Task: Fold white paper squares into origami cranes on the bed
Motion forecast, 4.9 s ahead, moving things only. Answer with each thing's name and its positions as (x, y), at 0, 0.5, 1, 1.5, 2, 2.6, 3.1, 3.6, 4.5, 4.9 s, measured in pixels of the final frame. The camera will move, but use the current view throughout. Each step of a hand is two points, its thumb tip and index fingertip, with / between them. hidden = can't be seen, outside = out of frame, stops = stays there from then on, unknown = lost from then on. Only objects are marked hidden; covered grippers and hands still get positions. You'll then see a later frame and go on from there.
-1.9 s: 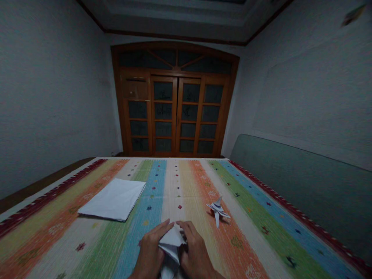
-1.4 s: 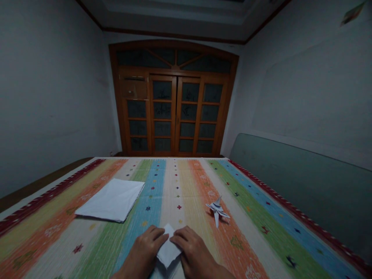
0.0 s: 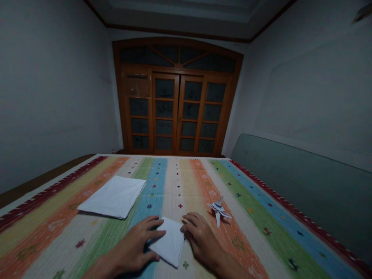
partly folded white origami paper: (169, 241) (171, 237) (171, 235) (169, 232) (169, 232) (170, 235) (169, 239) (170, 244) (172, 245) (173, 245)
left hand: (158, 260)/(166, 233) (162, 253)/(168, 233) (162, 242)/(166, 242) (162, 254)/(169, 248) (162, 245)/(167, 247) (151, 246)/(161, 253) (160, 260)/(166, 248) (164, 274)/(172, 249) (163, 231)/(172, 225) (162, 233)/(172, 222)
right hand: (188, 232)/(180, 233) (180, 271)/(172, 244) (183, 260)/(174, 246) (187, 242)/(177, 239) (181, 243)/(177, 241) (188, 245)/(174, 234) (182, 251)/(173, 235) (176, 251)/(174, 252) (183, 235)/(178, 228) (185, 233)/(177, 227)

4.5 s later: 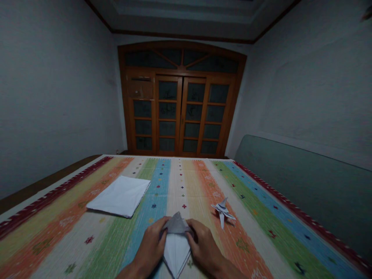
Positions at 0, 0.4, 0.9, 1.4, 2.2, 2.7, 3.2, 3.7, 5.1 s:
partly folded white origami paper: (177, 244) (177, 244) (179, 244) (177, 245) (178, 250) (178, 252) (178, 253) (180, 253) (177, 234)
left hand: (168, 230)/(176, 225) (167, 232)/(176, 222) (172, 229)/(176, 216) (171, 234)/(172, 213) (171, 241)/(175, 236) (166, 255)/(179, 251) (167, 271)/(180, 269) (170, 266)/(179, 256) (164, 230)/(167, 235)
right hand: (188, 234)/(182, 228) (189, 233)/(181, 227) (188, 231)/(184, 214) (188, 235)/(183, 217) (187, 240)/(183, 241) (189, 249)/(178, 246) (186, 257)/(180, 242) (188, 247)/(181, 238) (191, 241)/(183, 231)

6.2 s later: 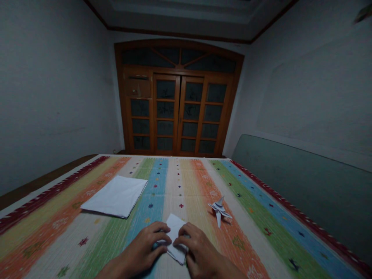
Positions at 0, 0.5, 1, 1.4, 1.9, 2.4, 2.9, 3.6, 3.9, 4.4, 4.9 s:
partly folded white origami paper: (175, 237) (174, 239) (174, 248) (174, 246) (175, 245) (174, 243) (171, 245) (172, 247) (172, 250) stops
left hand: (164, 249)/(171, 246) (165, 241)/(174, 240) (166, 231)/(171, 235) (164, 233)/(169, 223) (167, 230)/(174, 220) (167, 234)/(170, 218) (165, 237)/(168, 217) (164, 240)/(163, 242) (162, 239)/(165, 242) (159, 241)/(167, 245) (168, 277)/(171, 267)
right hand: (188, 259)/(174, 251) (181, 254)/(172, 242) (187, 239)/(178, 229) (185, 236)/(178, 225) (185, 234)/(180, 218) (184, 226)/(182, 216) (184, 240)/(178, 220) (181, 242)/(180, 241) (181, 242)/(178, 242) (183, 252)/(173, 246) (184, 259)/(171, 252)

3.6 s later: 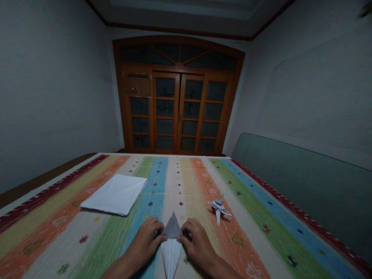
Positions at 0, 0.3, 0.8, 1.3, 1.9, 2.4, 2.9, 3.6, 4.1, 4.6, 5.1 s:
partly folded white origami paper: (171, 245) (172, 248) (171, 249) (171, 250) (172, 236) (169, 234) (170, 234) (171, 239) (169, 237) stops
left hand: (164, 238)/(163, 239) (162, 237)/(164, 240) (159, 239)/(166, 242) (168, 274)/(171, 264) (167, 250)/(174, 245) (162, 258)/(174, 254) (164, 239)/(170, 235) (163, 230)/(169, 217) (159, 227)/(169, 220) (163, 233)/(168, 230) (163, 233)/(162, 230)
right hand: (181, 240)/(180, 239) (181, 240)/(178, 240) (183, 249)/(173, 243) (184, 257)/(171, 250) (182, 239)/(174, 240) (177, 268)/(173, 250) (180, 250)/(175, 244) (180, 245)/(176, 237) (177, 248)/(171, 233) (176, 260)/(168, 250) (174, 262)/(168, 245)

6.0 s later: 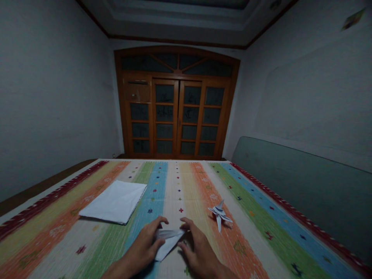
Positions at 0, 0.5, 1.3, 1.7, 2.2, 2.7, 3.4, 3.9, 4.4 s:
partly folded white origami paper: (169, 241) (173, 239) (176, 248) (176, 249) (175, 250) (175, 249) (175, 248) (175, 249) (175, 243)
left hand: (160, 241)/(167, 226) (166, 240)/(168, 239) (162, 245)/(169, 253) (164, 259)/(171, 253) (167, 243)/(172, 244) (166, 242)/(170, 245) (167, 246)/(168, 236) (169, 244)/(170, 238) (173, 237)/(167, 226)
right hand: (183, 246)/(181, 221) (170, 255)/(170, 249) (186, 243)/(178, 246) (188, 254)/(174, 245) (183, 247)/(174, 243) (186, 244)/(178, 223) (183, 247)/(180, 240) (182, 245)/(182, 243) (177, 238)/(181, 237)

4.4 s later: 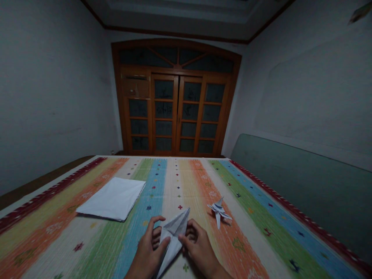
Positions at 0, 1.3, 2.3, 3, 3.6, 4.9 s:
partly folded white origami paper: (173, 239) (173, 255) (171, 256) (170, 259) (170, 258) (171, 254)
left hand: (172, 234)/(166, 222) (164, 246)/(168, 240) (160, 245)/(164, 245) (154, 249)/(158, 253) (149, 251)/(157, 258) (162, 268)/(171, 258)
right hand: (176, 235)/(180, 234) (185, 251)/(177, 234) (181, 246)/(177, 243) (183, 256)/(175, 257) (184, 259)/(174, 257) outside/(174, 249)

